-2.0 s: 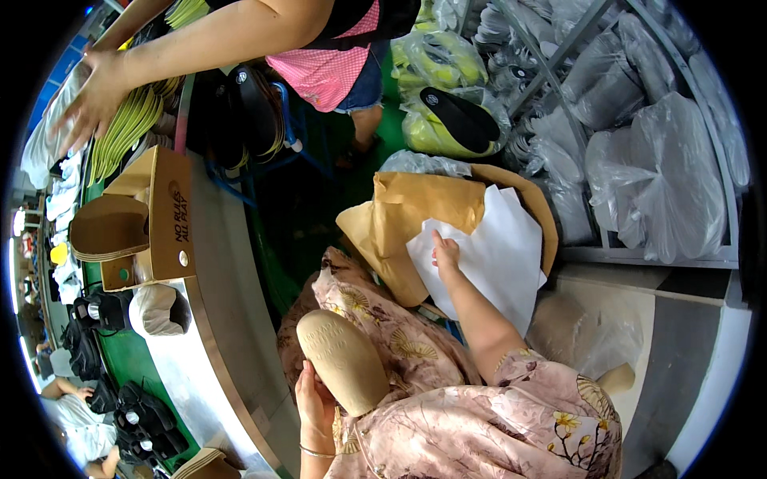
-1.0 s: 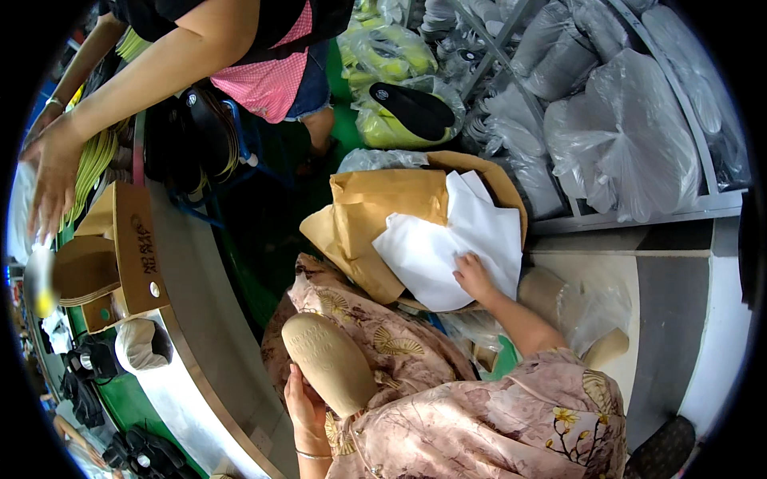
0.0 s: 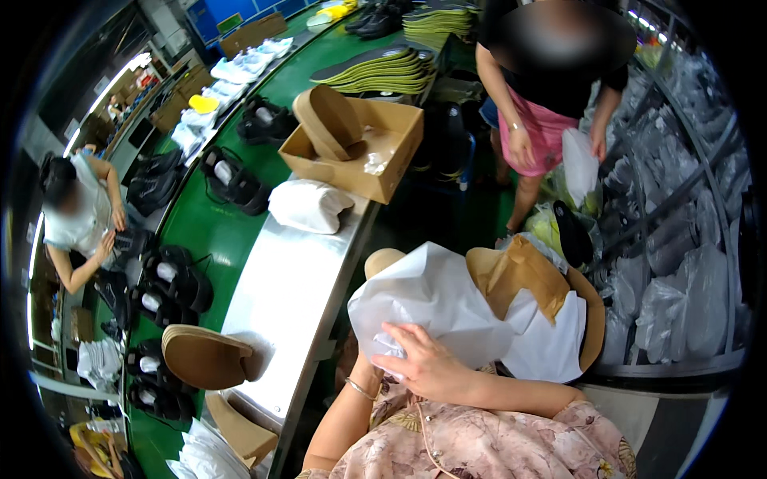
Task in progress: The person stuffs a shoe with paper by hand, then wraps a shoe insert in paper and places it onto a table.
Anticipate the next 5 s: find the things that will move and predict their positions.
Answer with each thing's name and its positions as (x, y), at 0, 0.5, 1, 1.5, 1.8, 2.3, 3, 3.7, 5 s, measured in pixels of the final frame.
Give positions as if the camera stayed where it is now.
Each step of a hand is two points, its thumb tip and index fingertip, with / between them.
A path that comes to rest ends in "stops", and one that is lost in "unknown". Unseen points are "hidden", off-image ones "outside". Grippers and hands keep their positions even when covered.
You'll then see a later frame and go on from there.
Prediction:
tan cardboard shoe insert: (386, 268) (343, 276) hidden hidden hidden (349, 274) hidden hidden hidden
white wrapping paper sheet: (425, 307) (372, 317) (397, 316) (401, 309) (395, 313) (392, 312) (393, 305) (367, 238) (358, 266)
left hand: (363, 304)/(390, 296) (352, 320)/(354, 304) (375, 325)/(372, 305) (371, 329)/(372, 307) (365, 323)/(365, 303) (370, 325)/(370, 302) (346, 277)/(328, 268) (371, 278)/(347, 255) (355, 300)/(382, 257)
right hand: (397, 372)/(377, 357) (389, 325)/(383, 316) (369, 268)/(366, 242) (375, 241)/(386, 248) (380, 254)/(386, 223) (375, 335)/(381, 263) (389, 330)/(382, 262) (373, 268)/(379, 210) (381, 254)/(368, 244)

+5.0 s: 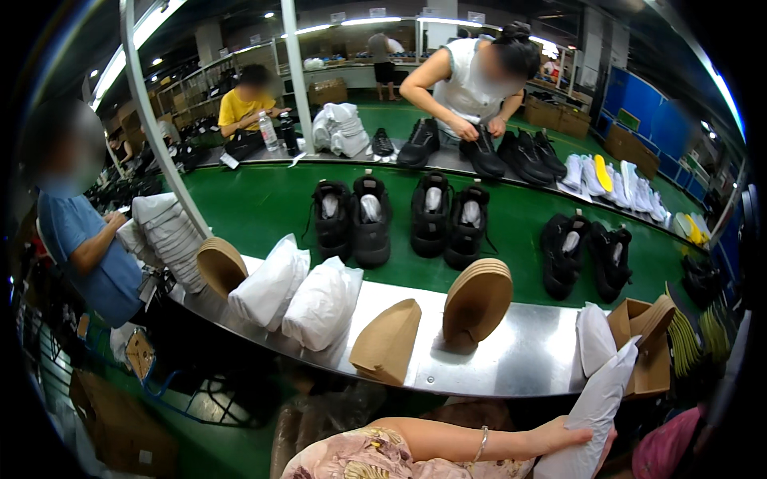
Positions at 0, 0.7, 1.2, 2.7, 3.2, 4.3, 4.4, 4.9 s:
white wrapping paper sheet: (592, 413) (574, 388) (551, 364) (513, 374) (528, 409) (586, 338) (585, 338) (598, 342)
left hand: (590, 429)/(597, 425) (572, 383)/(577, 400) (559, 352)/(592, 375) (525, 392)/(534, 391) (546, 361)/(539, 355) (559, 392)/(575, 375) (559, 395)/(577, 377) (534, 314)/(545, 288)
right hand: (603, 424)/(599, 410) (575, 448)/(593, 446) (574, 419)/(577, 414) (506, 422)/(564, 416) (539, 451)/(579, 442) (581, 361)/(613, 363) (581, 360)/(613, 362) (602, 371)/(618, 361)

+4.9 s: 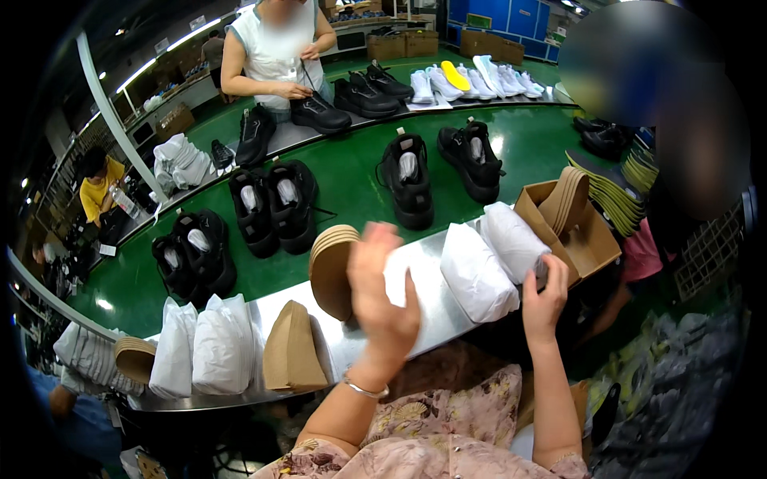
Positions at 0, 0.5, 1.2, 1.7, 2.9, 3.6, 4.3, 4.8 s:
tan cardboard shoe insert: hidden (353, 292) (356, 287) (350, 288) (517, 390) (490, 400) (498, 410) (498, 410)
left hand: (402, 267)/(394, 237) (343, 237)/(345, 227) (345, 235)/(351, 227) (343, 240)/(351, 232) (493, 300)/(495, 296) (505, 369)/(500, 382) (514, 383)/(506, 392) (509, 385)/(502, 394)
right hand: (531, 275)/(544, 258) (359, 245)/(360, 239) (362, 246)/(364, 240) (369, 286)/(372, 280) (560, 363)/(557, 357) (506, 468)/(511, 474) (518, 475)/(512, 477) outside

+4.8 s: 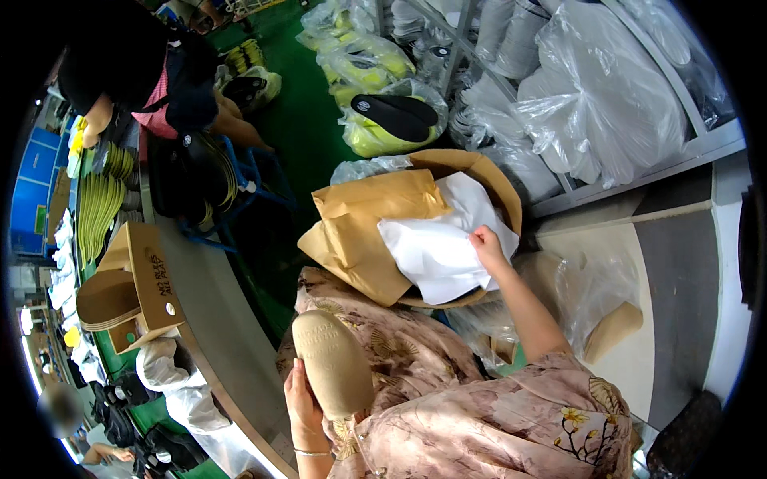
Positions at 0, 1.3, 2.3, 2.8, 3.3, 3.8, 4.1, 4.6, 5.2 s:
tan cardboard shoe insert: (332, 363) (329, 334) (276, 334) (248, 349) (253, 351) (294, 359) (263, 355) (245, 352) (246, 361)
white wrapping paper sheet: (443, 245) (350, 300) (344, 323) (331, 340) (308, 329) (300, 348) (303, 354) (309, 353) (328, 376)
white wrapping paper sheet: hidden hidden (416, 268) (438, 263) stops
left hand: (297, 360)/(313, 357) (327, 327)/(332, 323) (295, 355)/(296, 351) (269, 379)/(270, 375) (275, 368)/(277, 363) (285, 366)/(283, 362) (272, 370)/(277, 355) (271, 375)/(270, 365) (278, 388)/(280, 374)
right hand: (468, 236)/(470, 237) (360, 295)/(365, 294) (437, 232)/(440, 230) (502, 195)/(510, 193) (340, 375)/(302, 350) (330, 393)/(308, 385) (342, 412)/(319, 405) (325, 414)/(316, 403) (257, 368)/(234, 326)

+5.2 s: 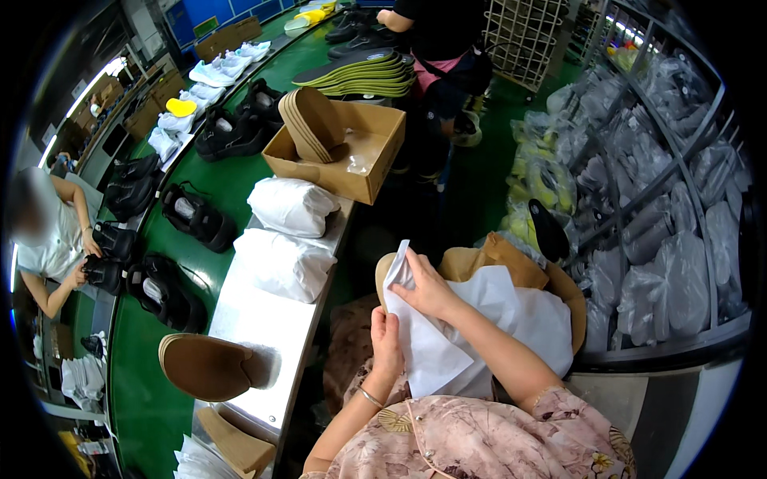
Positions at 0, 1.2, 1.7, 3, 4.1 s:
white wrapping paper sheet: (441, 335) (451, 334) (459, 323) (418, 308) (396, 323)
left hand: (390, 315)/(395, 308) (422, 282)/(401, 258) (367, 258)/(368, 256) (370, 293)/(368, 277) (351, 293)/(378, 278)
right hand: (391, 287)/(404, 247) (432, 256)/(434, 252) (431, 253)/(431, 249) (433, 296)/(428, 287) (420, 271)/(417, 268)

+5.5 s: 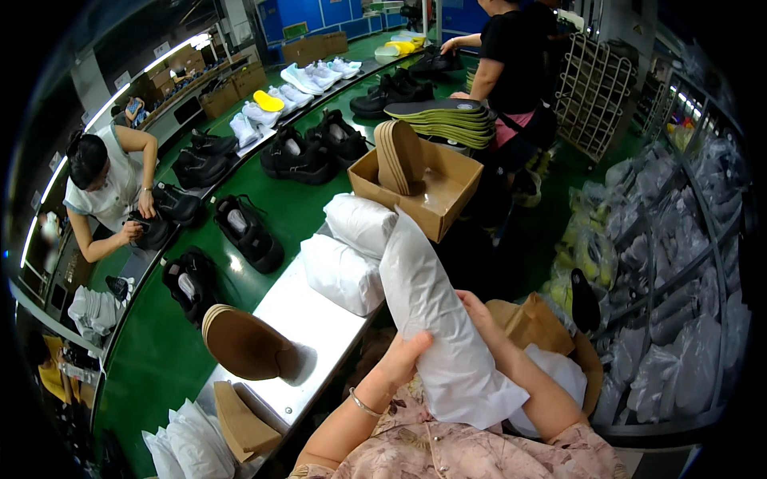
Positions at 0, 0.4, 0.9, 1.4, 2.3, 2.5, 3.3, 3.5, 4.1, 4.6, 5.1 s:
white wrapping paper sheet: (441, 323) (407, 282) (388, 285) (370, 283) (373, 290) (368, 297) (343, 294) (370, 289) (377, 274) (366, 221) (369, 225)
left hand: (416, 326)/(437, 307) (396, 278)/(423, 271) (355, 287)/(396, 263) (342, 290)/(374, 263) (353, 307)/(403, 271) (355, 316)/(395, 286) (337, 312)/(369, 283) (373, 320)/(385, 288) (339, 240)/(346, 247) (340, 188)/(343, 199) (338, 192)/(328, 200)
right hand: (459, 300)/(448, 289) (456, 331)/(474, 269) (444, 317)/(449, 304) (429, 303)/(433, 303) (442, 323)/(424, 295) (439, 330)/(425, 308) (437, 334)/(446, 295) (394, 346)/(436, 283) (424, 311)/(438, 275) (376, 238)/(397, 206) (380, 253)/(403, 220)

